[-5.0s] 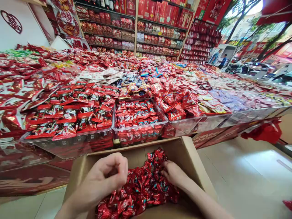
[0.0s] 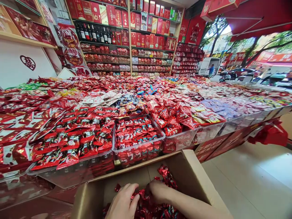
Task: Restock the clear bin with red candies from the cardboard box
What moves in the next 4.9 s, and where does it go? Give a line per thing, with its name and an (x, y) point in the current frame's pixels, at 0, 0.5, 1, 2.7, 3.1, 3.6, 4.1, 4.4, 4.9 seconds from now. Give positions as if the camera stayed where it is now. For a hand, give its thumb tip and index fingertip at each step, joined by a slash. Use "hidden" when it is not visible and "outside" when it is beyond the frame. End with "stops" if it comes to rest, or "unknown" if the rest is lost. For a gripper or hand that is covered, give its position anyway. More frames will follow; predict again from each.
red wrapped candy: hidden (146, 186) (143, 181) (117, 121) (116, 123) (117, 125) hidden hidden hidden
red wrapped candy: hidden (138, 198) (139, 196) hidden hidden hidden hidden (136, 184) (138, 178)
left hand: (136, 195)/(140, 186) (143, 183)/(146, 178) (142, 181)/(142, 172) unknown

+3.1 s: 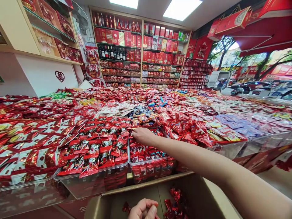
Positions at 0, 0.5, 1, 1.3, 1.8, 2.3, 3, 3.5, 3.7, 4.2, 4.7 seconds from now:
red wrapped candy: hidden hidden hidden (152, 203) (154, 196) (155, 201) (165, 196) (158, 144) (157, 144) (159, 147) hidden
right hand: (135, 137)/(136, 138) (138, 141)/(136, 137) (148, 173)/(149, 173) outside/(154, 216) (162, 205)/(158, 207) (164, 205)/(160, 196) (168, 203)/(162, 191) (163, 149)/(162, 148) (163, 152)/(162, 150) (166, 151)/(163, 153) outside

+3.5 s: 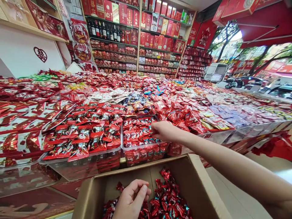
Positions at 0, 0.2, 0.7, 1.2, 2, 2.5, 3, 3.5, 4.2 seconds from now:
red wrapped candy: hidden hidden hidden hidden (150, 187) (150, 185) (146, 186) (142, 132) (137, 131)
left hand: (147, 185)/(149, 187) (147, 187)/(150, 188) (148, 189)/(151, 190) (145, 182)/(145, 181) (149, 190)/(150, 185) (148, 181)/(148, 177) (143, 178)/(143, 175) (145, 183)/(145, 183) (147, 187)/(147, 188)
right hand: (155, 135)/(155, 134) (155, 138)/(155, 137) (158, 138)/(155, 140) (149, 218)/(151, 210) (149, 180)/(149, 188) (155, 194)/(152, 190) (159, 196)/(153, 192) (143, 131)/(144, 132) (139, 139)/(139, 132)

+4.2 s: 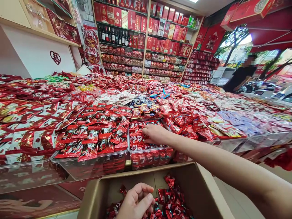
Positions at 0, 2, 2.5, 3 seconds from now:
red wrapped candy: hidden (142, 192) (152, 181) (150, 180)
right hand: (146, 141)/(145, 135) (145, 195)/(146, 194) (153, 191)/(154, 181) (161, 169)/(159, 174)

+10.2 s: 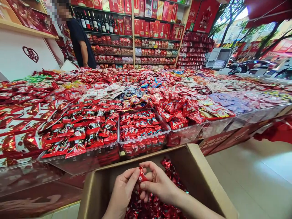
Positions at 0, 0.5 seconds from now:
left hand: (142, 170)/(146, 168) (142, 172)/(139, 164)
right hand: (139, 184)/(139, 168) (151, 174)/(146, 173)

